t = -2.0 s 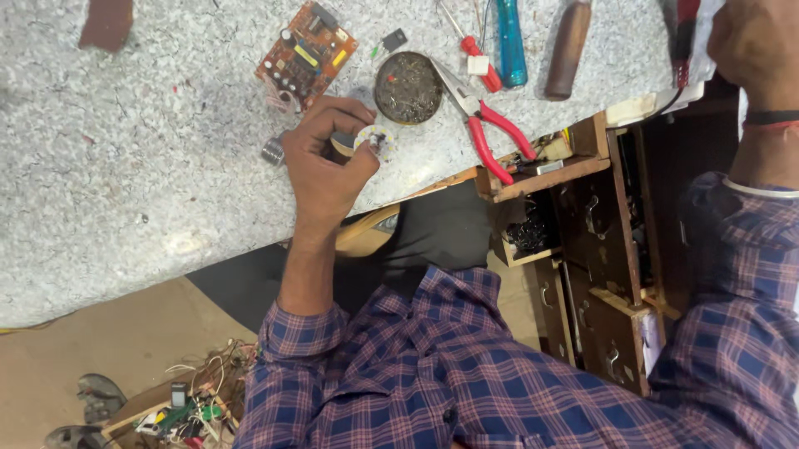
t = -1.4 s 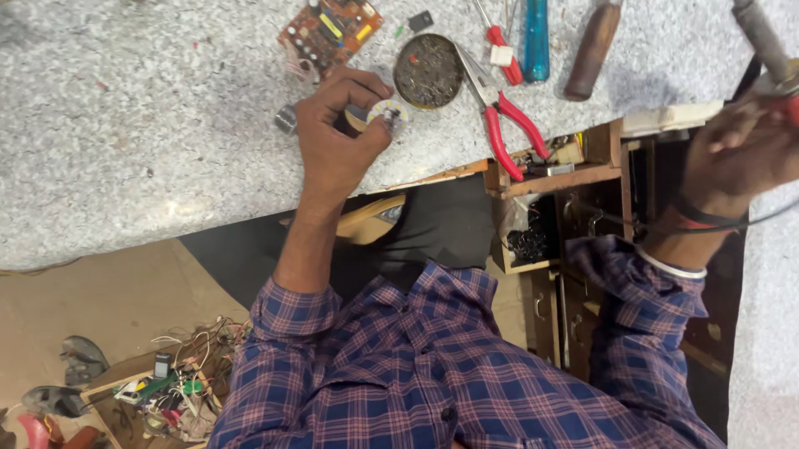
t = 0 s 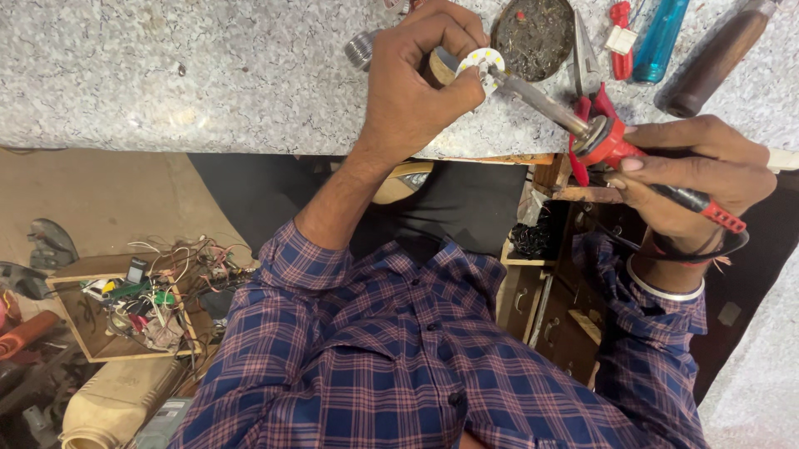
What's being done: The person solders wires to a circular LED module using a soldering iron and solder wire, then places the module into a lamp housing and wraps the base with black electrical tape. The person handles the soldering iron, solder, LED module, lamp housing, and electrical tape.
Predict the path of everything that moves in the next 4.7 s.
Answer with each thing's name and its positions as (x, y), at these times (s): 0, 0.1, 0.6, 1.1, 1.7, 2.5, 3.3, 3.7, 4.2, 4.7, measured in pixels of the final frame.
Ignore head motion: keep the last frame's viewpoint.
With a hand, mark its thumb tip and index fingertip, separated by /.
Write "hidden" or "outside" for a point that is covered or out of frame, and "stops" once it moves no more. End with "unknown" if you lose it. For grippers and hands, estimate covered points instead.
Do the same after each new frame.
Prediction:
round white LED module: (481, 69) (480, 69) (478, 59) (475, 53) (472, 62) (476, 64) (475, 64) (475, 66) (475, 71) (464, 73)
white lamp housing: (446, 66) (445, 66) (441, 61) (438, 54) (437, 60) (439, 65) (440, 64) (440, 62) (440, 66) (429, 70)
red and black soldering iron: (608, 143) (608, 144) (601, 141) (579, 151) (614, 161) (589, 158) (595, 150) (595, 152) (751, 112) hidden
left hand: (475, 77)/(467, 72) (475, 76)/(468, 71) (470, 65)/(465, 67) (468, 59)/(458, 63) (467, 67)/(461, 66) (472, 71)/(465, 67) (467, 71)/(461, 68) (469, 70)/(462, 68) (466, 76)/(461, 74) (458, 77)/(452, 74)
right hand: (613, 182)/(631, 161) (612, 180)/(630, 160) (596, 172)/(617, 150) (579, 183)/(596, 165) (614, 195)/(639, 176) (584, 194)/(605, 175) (588, 184)/(614, 157) (600, 180)/(625, 160) (753, 151)/(747, 121) outside

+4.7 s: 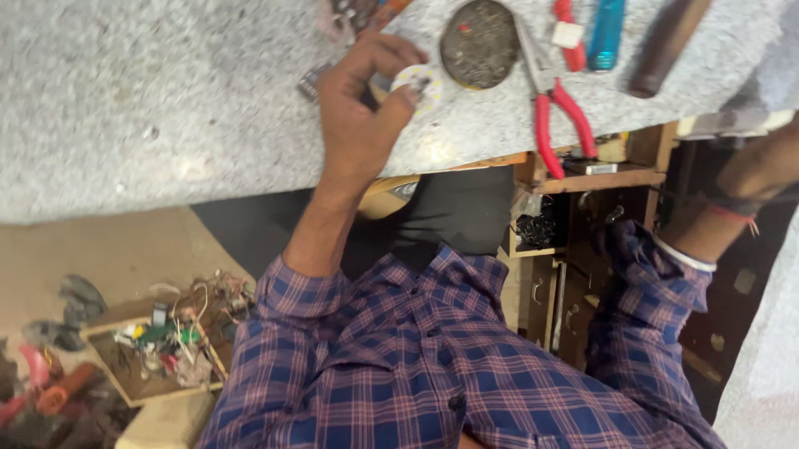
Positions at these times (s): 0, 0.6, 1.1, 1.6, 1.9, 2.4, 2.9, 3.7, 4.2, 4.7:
round white LED module: (417, 86) (414, 85) (424, 84) (421, 82) (436, 87) (480, 58) (463, 41) (438, 65) (452, 78) (460, 87)
white lamp housing: (383, 89) (380, 89) (389, 86) (391, 82) (405, 90) (437, 85) (445, 87) (438, 106) (458, 106) (466, 103)
left hand: (412, 90)/(406, 89) (409, 87)/(404, 86) (414, 89)/(411, 84) (413, 91)/(419, 73) (429, 91)/(416, 67) (466, 112)/(428, 50) (472, 118)/(427, 47) (471, 114)/(424, 30) (465, 116)/(445, 58) (473, 126)/(454, 66)
right hand: outside (779, 48)/(786, 28) (747, 29)/(774, 1) (683, 56)/(735, 12) (446, 127)/(465, 51) (473, 91)/(469, 28) (495, 45)/(491, 18) (466, 99)/(469, 69) (474, 68)/(482, 58) (479, 70)/(490, 54)

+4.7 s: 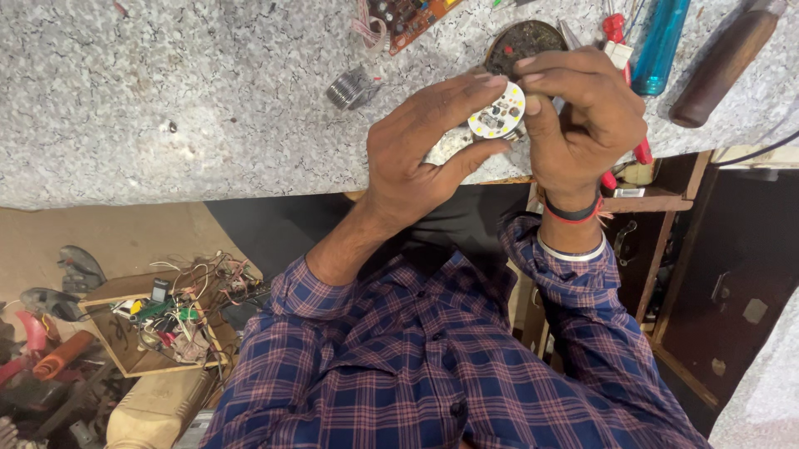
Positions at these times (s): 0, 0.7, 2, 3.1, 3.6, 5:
round white LED module: (497, 110) (473, 77) (473, 67) (483, 76) (491, 81) (495, 79)
white lamp housing: (502, 127) (473, 121) (490, 95) (495, 111) stops
left hand: (506, 150)/(495, 90) (461, 102)/(454, 65) (457, 92)/(450, 58) (461, 96)/(461, 68) (464, 97)/(467, 66) (488, 115)/(480, 76)
right hand: (519, 93)/(533, 78) (483, 110)/(515, 110) (464, 91)/(479, 81) (484, 93)/(503, 89) (484, 96)/(503, 85) (489, 97)/(508, 80)

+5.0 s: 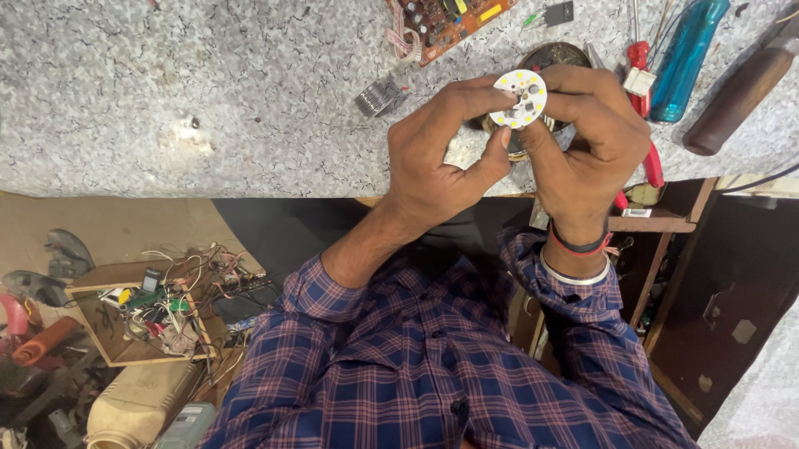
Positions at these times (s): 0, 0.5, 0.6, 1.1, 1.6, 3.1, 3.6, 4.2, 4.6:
round white LED module: (518, 99) (519, 93) (519, 93) (519, 103) (524, 110) (522, 121) stops
white lamp housing: (516, 135) (515, 131) (516, 132) (516, 136) (519, 146) (509, 150) stops
left hand: (508, 132)/(505, 96) (521, 129)/(508, 89) (522, 128)/(510, 88) (527, 135)/(517, 98) (533, 145)/(524, 107) (522, 156)/(523, 101) (517, 153)/(519, 105) (519, 149)/(524, 101) (521, 150)/(523, 100)
right hand: (511, 115)/(531, 100) (512, 113)/(530, 95) (510, 113)/(529, 94) (512, 114)/(534, 99) (525, 122)/(555, 106) (522, 127)/(530, 132) (517, 129)/(569, 107) (521, 138)/(559, 110) (529, 138)/(554, 111)

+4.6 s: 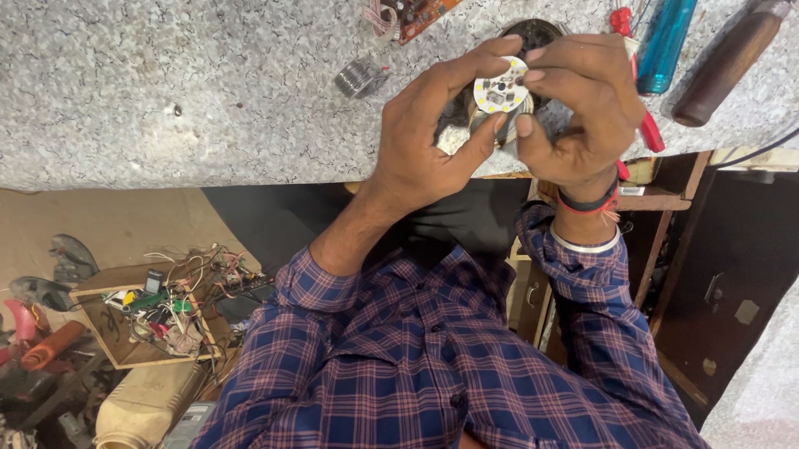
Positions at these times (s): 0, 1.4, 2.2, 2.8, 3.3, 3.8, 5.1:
right hand: (509, 106)/(533, 77) (518, 76)/(555, 35) (530, 86)/(585, 13) (749, 125)/(786, 90) unknown

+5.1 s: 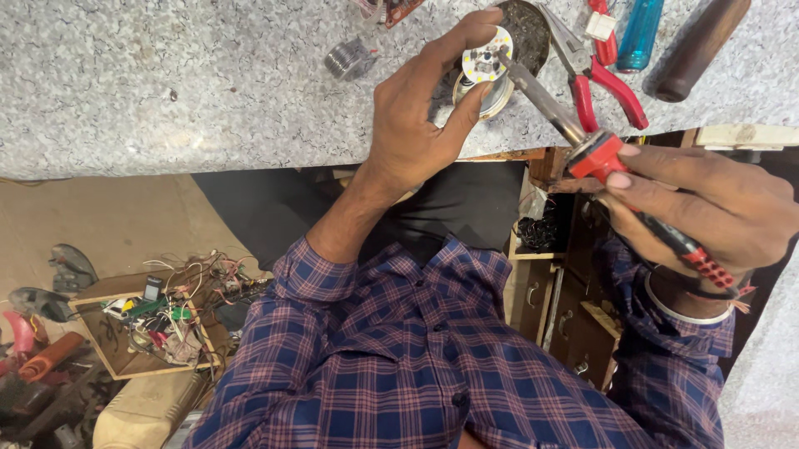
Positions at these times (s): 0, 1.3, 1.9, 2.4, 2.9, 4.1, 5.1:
right hand: (603, 187)/(616, 171) (603, 183)/(628, 156) (598, 176)/(612, 163) (597, 180)/(610, 171) (606, 191)/(622, 178) (600, 189)/(610, 167) (792, 149)/outside

